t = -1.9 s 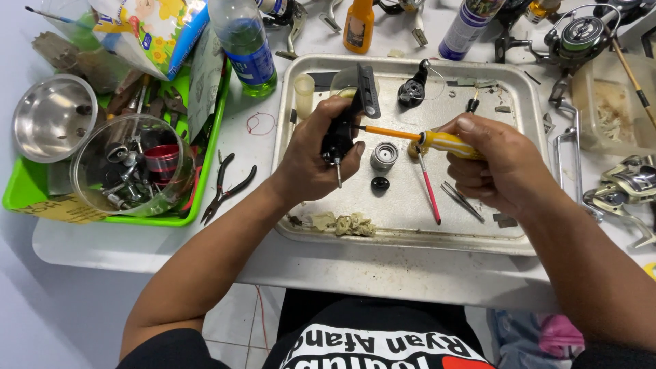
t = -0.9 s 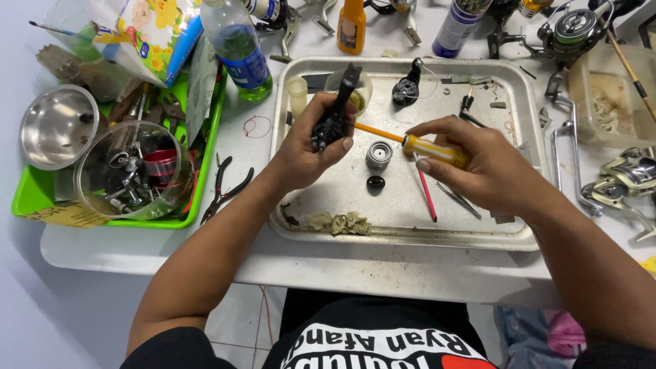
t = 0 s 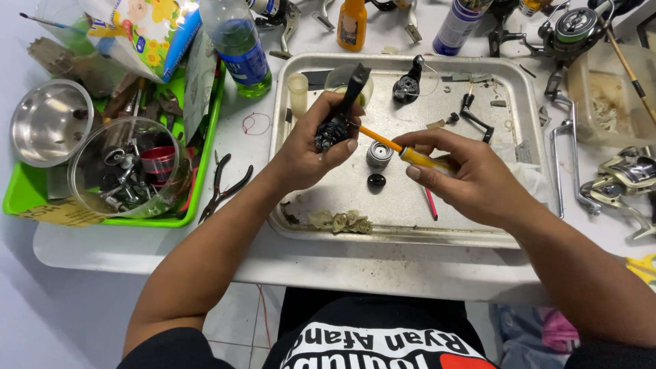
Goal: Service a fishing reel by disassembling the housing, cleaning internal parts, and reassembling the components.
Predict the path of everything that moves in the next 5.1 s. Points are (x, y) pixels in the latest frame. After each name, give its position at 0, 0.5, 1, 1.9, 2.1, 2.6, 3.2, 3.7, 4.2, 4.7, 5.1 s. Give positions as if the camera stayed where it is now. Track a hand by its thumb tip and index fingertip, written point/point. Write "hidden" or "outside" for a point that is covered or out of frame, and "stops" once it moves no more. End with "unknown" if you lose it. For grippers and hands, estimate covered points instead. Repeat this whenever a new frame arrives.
black fishing reel body: (336, 122) (340, 126) (337, 129) (332, 121) (333, 124) (336, 125) (337, 125) (335, 127) (336, 128) (333, 119) (322, 112)
left hand: (354, 143)/(358, 110) (360, 143)/(362, 117) (356, 147)/(360, 116) (361, 134)/(354, 110) (361, 131)/(356, 110) (363, 133)/(358, 115) (364, 133)/(359, 116) (363, 138)/(358, 120) (363, 139)/(358, 123) (359, 131)/(357, 113) (307, 90)/(343, 98)
right hand: (407, 171)/(394, 147) (406, 151)/(393, 140) (414, 168)/(392, 162) (431, 162)/(434, 130) (417, 152)/(401, 147) (406, 163)/(404, 130) (407, 165)/(398, 128) (409, 158)/(399, 144) (406, 168)/(384, 172) (407, 158)/(396, 131) (415, 162)/(401, 133)

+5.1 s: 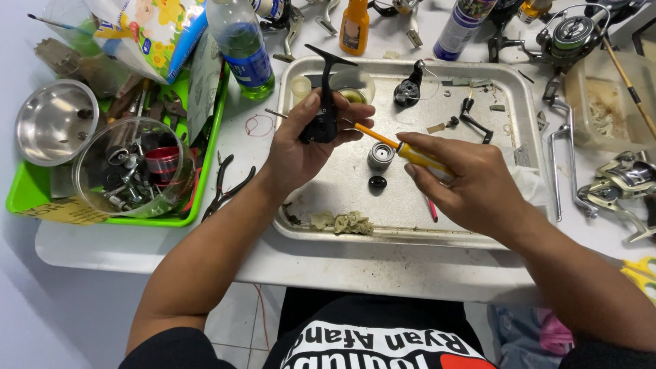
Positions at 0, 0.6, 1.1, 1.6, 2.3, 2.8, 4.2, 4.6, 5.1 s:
black fishing reel body: (324, 115) (333, 118) (335, 123) (340, 128) (335, 127) (326, 115) (331, 115) stops
yellow screwdriver with orange shaft: (405, 151) (402, 158) (401, 157) (405, 166) (402, 160) (401, 149) (397, 146) stops
left hand: (309, 93)/(344, 101) (345, 126)/(356, 117) (356, 132)/(362, 125) (369, 151)/(366, 128) (361, 146)/(360, 126) (350, 133)/(348, 111) (350, 134)/(349, 116) stops
right hand: (414, 164)/(401, 136) (409, 172)/(395, 153) (406, 172)/(391, 147) (408, 180)/(389, 154) (396, 169)/(380, 135) (417, 154)/(412, 123) (405, 155)/(388, 137) (407, 145)/(386, 141) (405, 146)/(385, 140)

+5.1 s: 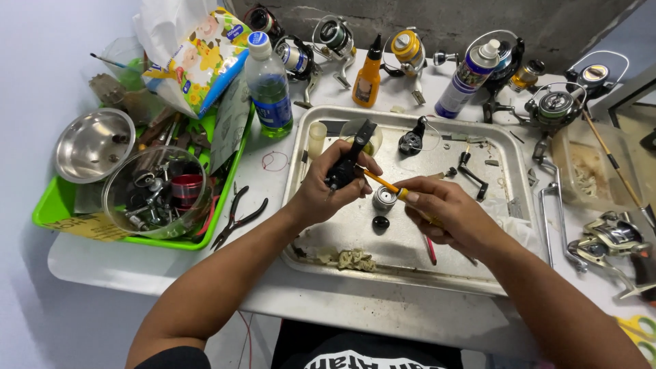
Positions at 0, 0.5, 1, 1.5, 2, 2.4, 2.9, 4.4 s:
right hand: (409, 196)/(390, 188) (402, 203)/(403, 165) (409, 205)/(397, 188) (412, 201)/(396, 200) (414, 216)/(406, 180) (410, 196)/(403, 188) (416, 216)/(411, 181) (447, 197)/(438, 180)

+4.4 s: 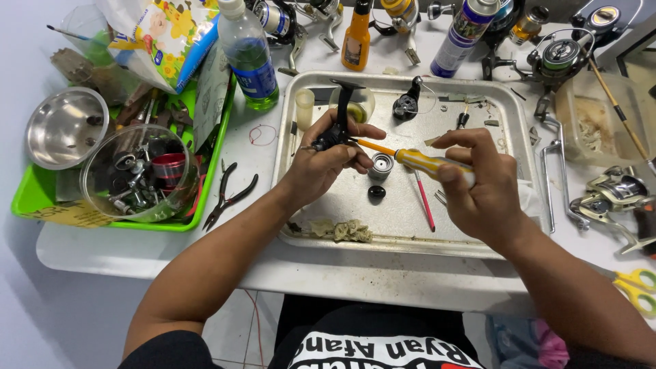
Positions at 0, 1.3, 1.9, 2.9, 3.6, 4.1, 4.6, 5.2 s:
yellow screwdriver with orange shaft: (404, 156) (402, 152) (407, 158) (405, 164) (398, 170) (396, 172) (392, 176) (387, 172)
left hand: (355, 150)/(354, 131) (348, 132)/(353, 126) (348, 129)/(357, 130) (344, 126)/(360, 133) (358, 134)/(358, 128) (355, 131)/(356, 125) (354, 133)/(354, 128) (347, 124)/(348, 117)
right hand: (447, 163)/(437, 144) (423, 168)/(438, 140) (438, 164)/(437, 143) (433, 174)/(444, 155) (418, 183)/(428, 166) (412, 178)/(406, 165) (402, 189)/(391, 167) (399, 192)/(389, 152)

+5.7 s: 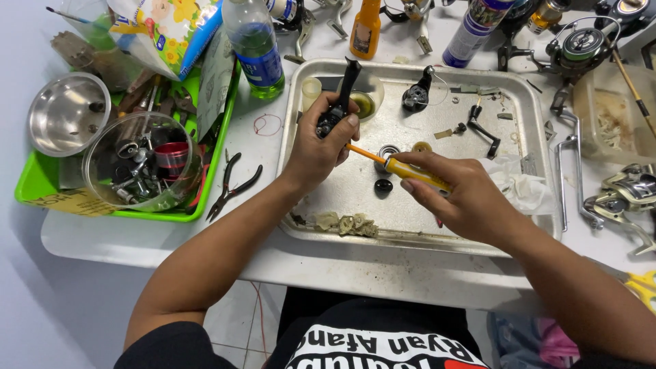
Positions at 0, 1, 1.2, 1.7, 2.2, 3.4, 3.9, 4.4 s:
right hand: (407, 188)/(392, 158) (412, 174)/(407, 159) (425, 166)/(419, 140) (434, 146)/(404, 155) (425, 166)/(408, 135) (413, 173)/(393, 153) (407, 177)/(388, 152) (437, 147)/(403, 142)

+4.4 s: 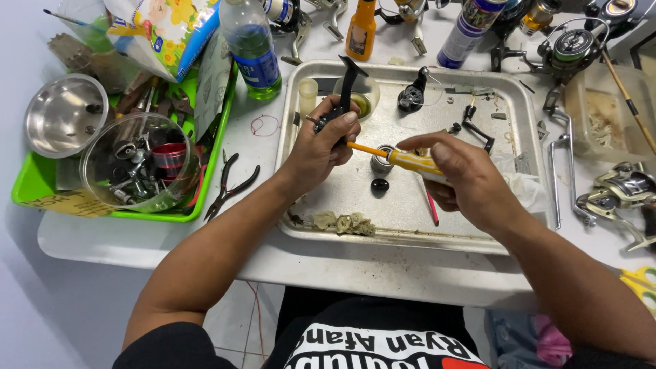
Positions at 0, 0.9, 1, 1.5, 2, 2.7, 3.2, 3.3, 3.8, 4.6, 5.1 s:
black fishing reel body: (336, 114) (330, 110) (330, 111) (332, 111) (329, 109) (333, 111) (331, 113) (332, 113) (331, 111) (343, 117) (349, 125)
yellow screwdriver with orange shaft: (397, 158) (391, 157) (391, 154) (392, 149) (392, 147) (399, 144) (397, 147) (398, 148) (395, 147) (401, 151) (406, 150)
left hand: (354, 113)/(358, 108) (346, 109)/(351, 105) (346, 109)/(351, 105) (349, 111)/(351, 106) (347, 107)/(348, 104) (351, 110)/(352, 105) (351, 111)/(351, 105) (352, 112)/(352, 105) (348, 110)/(350, 106) (352, 109)/(360, 114) (349, 100)/(363, 125)
right hand: (435, 148)/(401, 143) (420, 164)/(398, 153) (407, 173)/(395, 152) (421, 165)/(427, 136) (421, 151)/(423, 122) (416, 153)/(428, 114) (440, 144)/(432, 124) (444, 144)/(430, 128) (421, 159)/(431, 123) (418, 169)/(430, 128) (452, 144)/(439, 126)

